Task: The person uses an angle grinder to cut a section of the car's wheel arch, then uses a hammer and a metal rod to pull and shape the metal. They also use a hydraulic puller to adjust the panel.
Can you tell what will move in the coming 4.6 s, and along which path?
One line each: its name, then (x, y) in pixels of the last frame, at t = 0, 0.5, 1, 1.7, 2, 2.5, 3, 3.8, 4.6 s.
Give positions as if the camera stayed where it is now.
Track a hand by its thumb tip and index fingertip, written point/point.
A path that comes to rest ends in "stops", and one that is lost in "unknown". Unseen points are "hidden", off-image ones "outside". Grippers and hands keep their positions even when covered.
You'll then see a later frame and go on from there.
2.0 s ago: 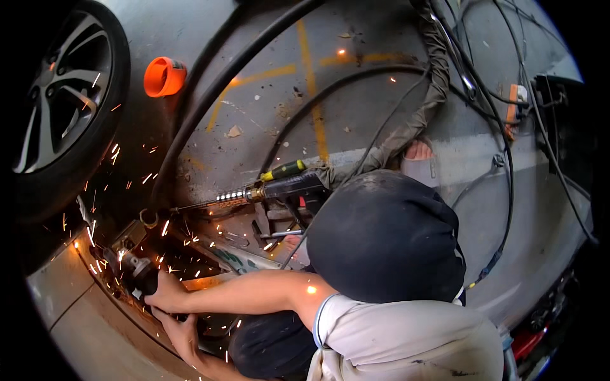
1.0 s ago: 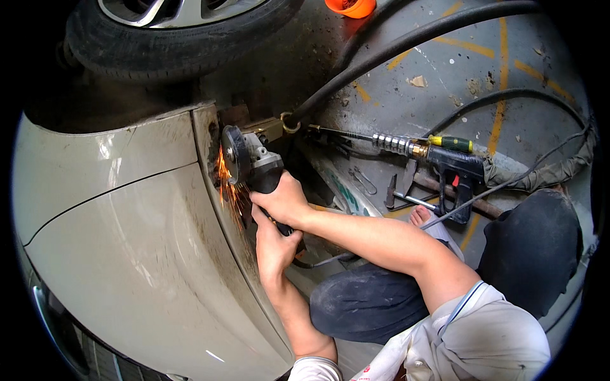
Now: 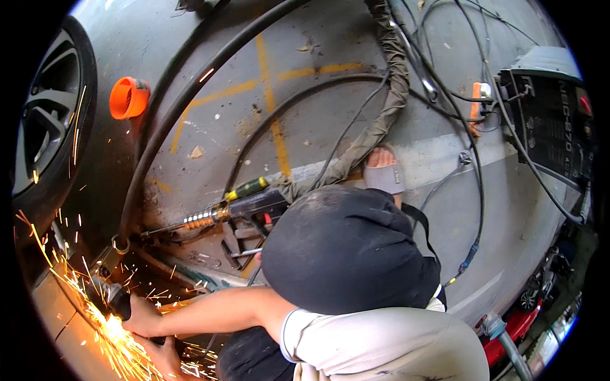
angle grinder: (114, 298) (122, 284) (119, 295) (119, 295) (118, 295) (115, 302) (129, 283) (126, 301) (127, 301)
left hand: (168, 330)/(132, 323) (174, 325)/(131, 316) (175, 330)/(136, 323) (174, 328)/(137, 323) (172, 327)/(138, 322) (171, 329)/(140, 324) (177, 313)/(146, 317) (171, 323)/(144, 330) (173, 319)/(145, 325)
right hand: (127, 324)/(131, 307) (128, 312)/(132, 299) (129, 318)/(135, 300) (128, 320)/(133, 299) (128, 319)/(134, 301) (128, 326)/(134, 310) (137, 309)/(139, 291) (134, 325)/(142, 309) (134, 322)/(140, 305)

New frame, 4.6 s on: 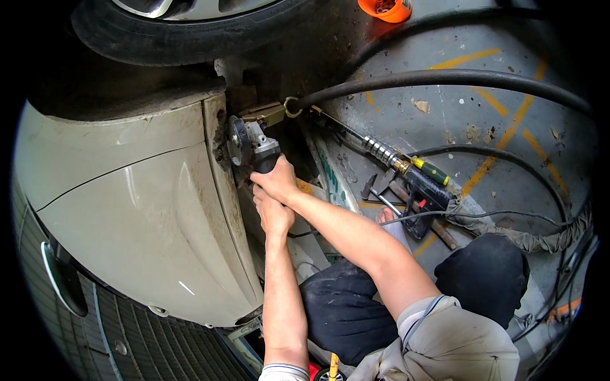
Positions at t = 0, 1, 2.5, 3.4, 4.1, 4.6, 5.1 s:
angle grinder: (261, 152) (256, 154) (258, 157) (258, 151) (262, 160) (303, 166) (352, 157)
left hand: (289, 194)/(260, 178) (287, 192)/(266, 180) (288, 196)/(265, 182) (283, 193)/(261, 181) (284, 209)/(262, 189) (312, 244)/(308, 217) (347, 231)/(349, 208)
right hand: (254, 174)/(270, 162) (250, 178)/(268, 166) (252, 177)/(269, 165) (249, 173)/(265, 165) (254, 183)/(271, 175) (292, 186)/(312, 178) (340, 176)/(347, 175)

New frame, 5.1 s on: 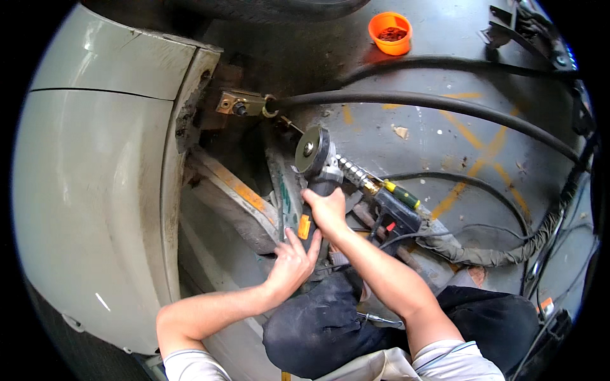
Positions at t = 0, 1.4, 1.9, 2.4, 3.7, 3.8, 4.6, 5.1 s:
angle grinder: (322, 174) (508, 208) (482, 339) (448, 361) hidden hidden hidden hidden
long dark metal pry bar: (438, 102) (438, 102) (438, 102) (438, 102) (423, 113) (423, 112) (422, 114) (426, 121)
left hand: (306, 256)/(313, 229) (396, 239)/(400, 228) (371, 214)/(375, 204) (409, 230)/(417, 216) (468, 128)/(449, 107) (467, 129)/(448, 107) (466, 124)/(446, 90) (465, 131)/(443, 98)
right hand: (306, 193)/(312, 194) (506, 233)/(514, 207) (474, 331)/(477, 334) (455, 338)/(445, 340) (563, 158)/(561, 167) (563, 158)/(560, 166) (558, 156)/(556, 163) (554, 158)/(552, 162)

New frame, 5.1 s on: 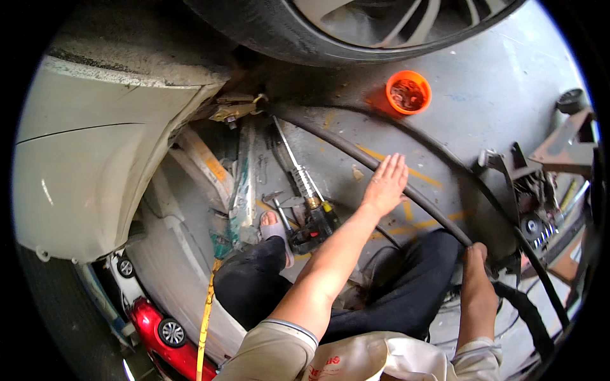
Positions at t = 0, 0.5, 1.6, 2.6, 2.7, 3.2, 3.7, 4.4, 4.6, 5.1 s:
long dark metal pry bar: (379, 169) (385, 175) (387, 195) (384, 192) (385, 190) (384, 186) (382, 181) (385, 194) (388, 202) (384, 194)
left hand: (403, 197)/(402, 164) (398, 180)/(396, 179) (401, 193)/(399, 195) (396, 208)/(396, 204) (403, 201)/(401, 200) (405, 197)/(403, 197) (409, 191)/(405, 190) (417, 195)/(426, 183) (401, 187)/(416, 176) (411, 185)/(418, 176)
right hand: (483, 243)/(480, 244) (488, 265)/(486, 257) (486, 269)/(485, 263) (489, 262)/(487, 260) (492, 262)/(491, 259) (490, 264)/(486, 259) (495, 251)/(489, 256) (484, 273)/(485, 277) (489, 266)/(482, 272) (489, 263)/(482, 266)

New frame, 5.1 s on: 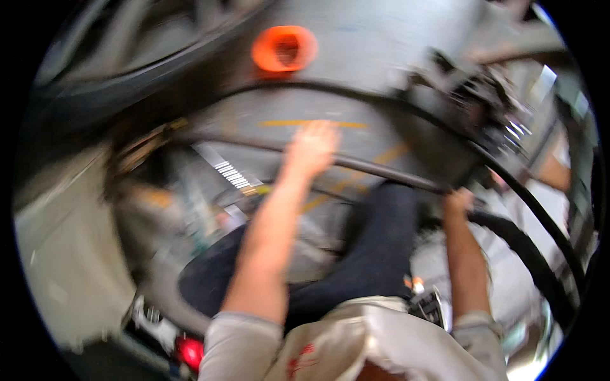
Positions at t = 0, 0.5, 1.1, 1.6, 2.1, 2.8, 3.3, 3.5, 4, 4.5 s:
long dark metal pry bar: (319, 156) (304, 150) (311, 151) (308, 149) (311, 142) (309, 143) (312, 134) (315, 135) (314, 142) (314, 127)
left hand: (328, 142)/(332, 129) (331, 151)/(342, 127) (332, 153)/(343, 126) (335, 150)/(340, 123) (332, 151)/(339, 122) (329, 147)/(335, 118) (332, 144)/(331, 132) (334, 141)/(334, 136) (337, 142)/(338, 130) (348, 146)/(346, 139)
right hand: (462, 184)/(456, 189) (454, 180)/(452, 184) (466, 187)/(461, 193) (463, 183)/(460, 188) (454, 180)/(459, 180) (452, 185)/(461, 182) (463, 198)/(469, 195) (457, 180)/(462, 181) (457, 168)/(452, 171) (452, 171)/(446, 176)

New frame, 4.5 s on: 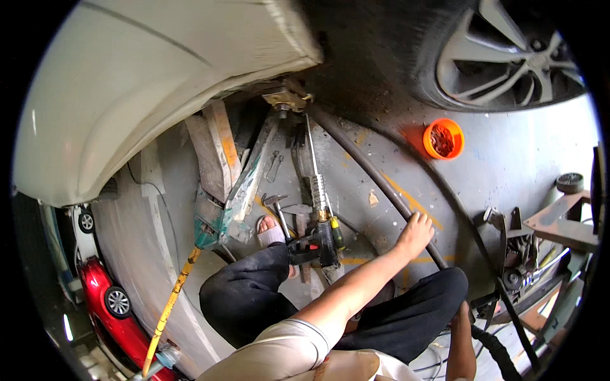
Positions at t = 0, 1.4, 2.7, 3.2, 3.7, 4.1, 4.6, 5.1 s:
long dark metal pry bar: (396, 200) (329, 199) (374, 177) (375, 179) (375, 178) (373, 176) (380, 177) (379, 178)
body hammer with chrome handle: (279, 211) (330, 147) (317, 155) (316, 174) (311, 104) (312, 182) (309, 100) (316, 136)
left hand: (423, 235)/(423, 229) (296, 239)/(296, 234) (423, 241)/(417, 217) stops
right hand: (464, 293)/(456, 295) (334, 166)/(332, 150) (326, 141)/(333, 121) (327, 167)/(328, 144) (330, 119)/(340, 101) (322, 169)/(324, 148) (333, 109)/(336, 92) (332, 123)/(333, 102)

